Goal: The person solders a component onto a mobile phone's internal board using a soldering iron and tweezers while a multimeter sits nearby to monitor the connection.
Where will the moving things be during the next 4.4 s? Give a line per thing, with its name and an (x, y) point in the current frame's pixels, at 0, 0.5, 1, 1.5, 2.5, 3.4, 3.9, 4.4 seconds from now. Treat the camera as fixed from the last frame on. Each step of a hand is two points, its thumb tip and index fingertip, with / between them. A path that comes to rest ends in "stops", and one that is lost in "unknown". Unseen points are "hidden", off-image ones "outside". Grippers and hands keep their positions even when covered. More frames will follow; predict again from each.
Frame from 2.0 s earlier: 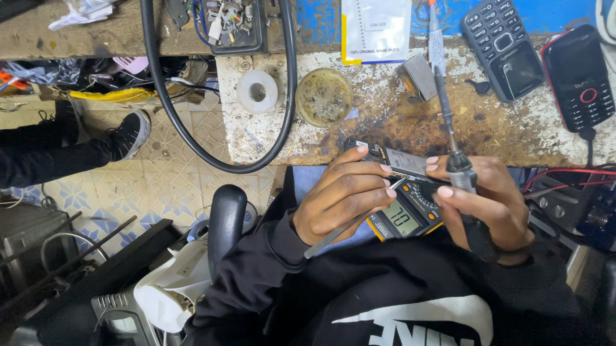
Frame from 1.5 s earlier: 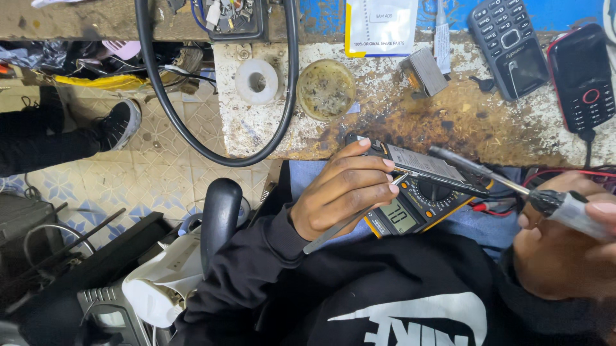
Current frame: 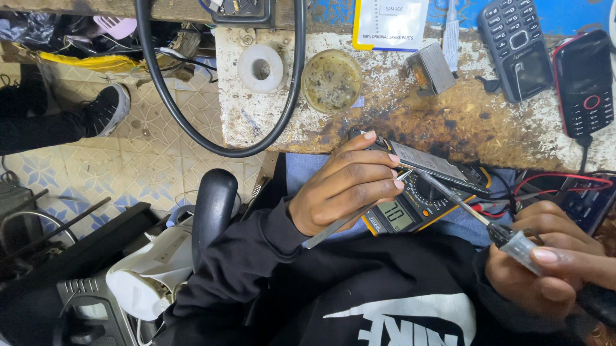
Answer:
right hand: (568, 295)/(523, 266) (566, 293)/(521, 267) (567, 282)/(529, 267) (564, 283)/(529, 266) (570, 293)/(524, 264) (566, 292)/(526, 263) (569, 292)/(526, 264) (568, 296)/(523, 266)

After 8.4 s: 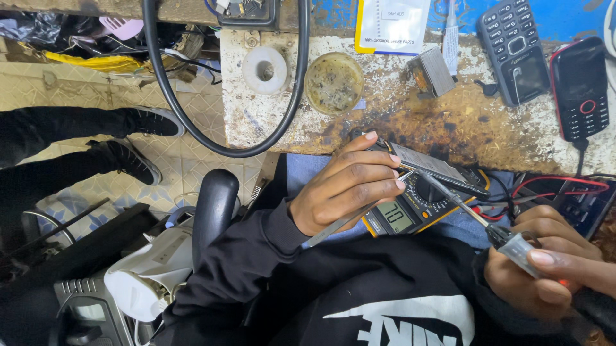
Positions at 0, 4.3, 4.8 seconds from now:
soldering iron: (501, 237) (521, 231) (508, 234)
right hand: (562, 294)/(523, 270) (578, 267)/(575, 253) (554, 257)/(560, 288)

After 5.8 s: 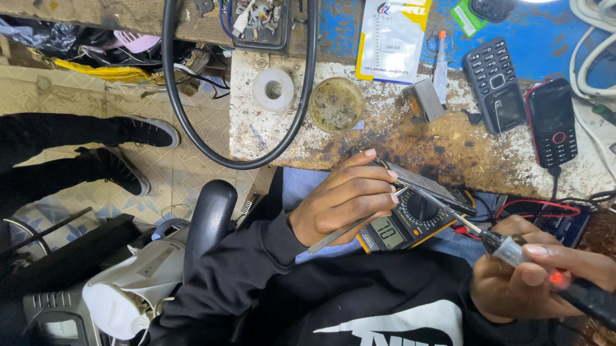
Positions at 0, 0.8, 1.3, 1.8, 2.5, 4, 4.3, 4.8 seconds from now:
right hand: (535, 269)/(538, 261) (535, 268)/(528, 272) (531, 275)/(540, 258) stops

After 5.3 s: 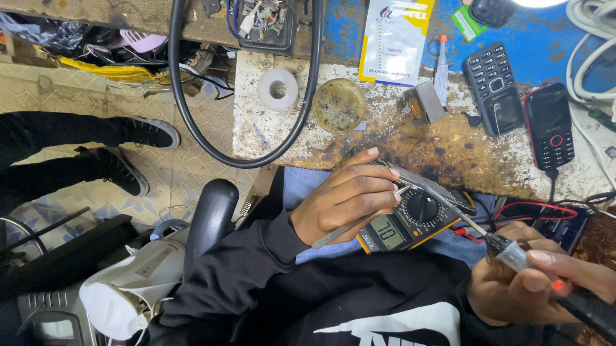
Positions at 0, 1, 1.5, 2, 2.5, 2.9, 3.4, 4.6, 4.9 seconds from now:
soldering iron: (498, 245) (500, 244) (500, 242) (497, 243) (465, 205) (450, 187) (428, 175) (463, 177) (471, 165)
metal tweezers: (360, 217) (360, 217) (359, 216) (360, 218) (360, 219) (367, 221) (359, 224) (381, 184) (340, 198)
opened black smartphone: (420, 182) (420, 182) (420, 182) (421, 182) (421, 181) (415, 172) (402, 194) (422, 173) (427, 162)
left hand: (389, 209)/(399, 202) (388, 209)/(399, 203) (388, 209)/(396, 203) (391, 211)/(398, 204) (397, 214)/(399, 203) (400, 217)/(406, 207) (387, 214)/(395, 201) (404, 194)/(415, 168) (378, 190)/(399, 137)
right hand: (537, 279)/(535, 276) (540, 275)/(546, 267) (542, 279)/(547, 262) (539, 281)/(548, 269) (464, 240)/(474, 229) (436, 210)/(436, 202) (406, 200)/(412, 188) (439, 203)/(456, 197) (448, 190)/(469, 187)

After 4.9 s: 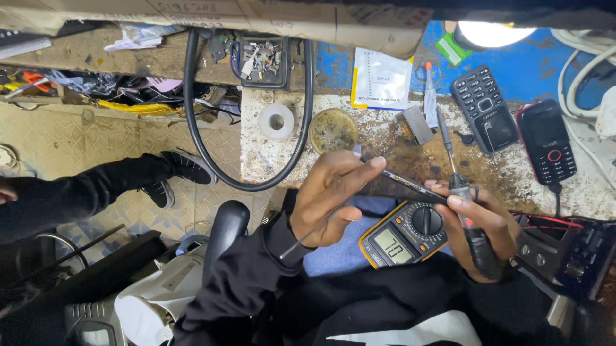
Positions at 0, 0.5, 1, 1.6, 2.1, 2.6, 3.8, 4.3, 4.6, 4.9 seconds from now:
soldering iron: (457, 184) (449, 193) (447, 193) (446, 197) (443, 198) (443, 199) (442, 199) (445, 197) (475, 196) (483, 211)
metal tweezers: (322, 221) (359, 227) (360, 225) (369, 227) (370, 228) (371, 227) (369, 229) (360, 224) (329, 226) (317, 227)
opened black smartphone: (408, 184) (401, 186) (403, 185) (403, 184) (402, 185) (402, 185) (401, 185) (403, 186) (413, 195) (415, 213)
left hand: (356, 214)/(377, 163) (398, 225)/(394, 201) (387, 224)/(399, 213) (391, 227)/(401, 216) (393, 226)/(399, 216) (391, 226)/(400, 215) (392, 228)/(398, 214) (380, 227)/(395, 213) (355, 226)/(368, 212) (327, 222)/(342, 203)
right hand: (438, 208)/(454, 206) (429, 216)/(440, 212) (429, 215)/(439, 212) (426, 216)/(435, 215) (424, 219)/(434, 217) (425, 220)/(433, 219) (424, 222)/(433, 219) (426, 220)/(435, 217) (454, 219)/(471, 220) (461, 238)/(485, 237)

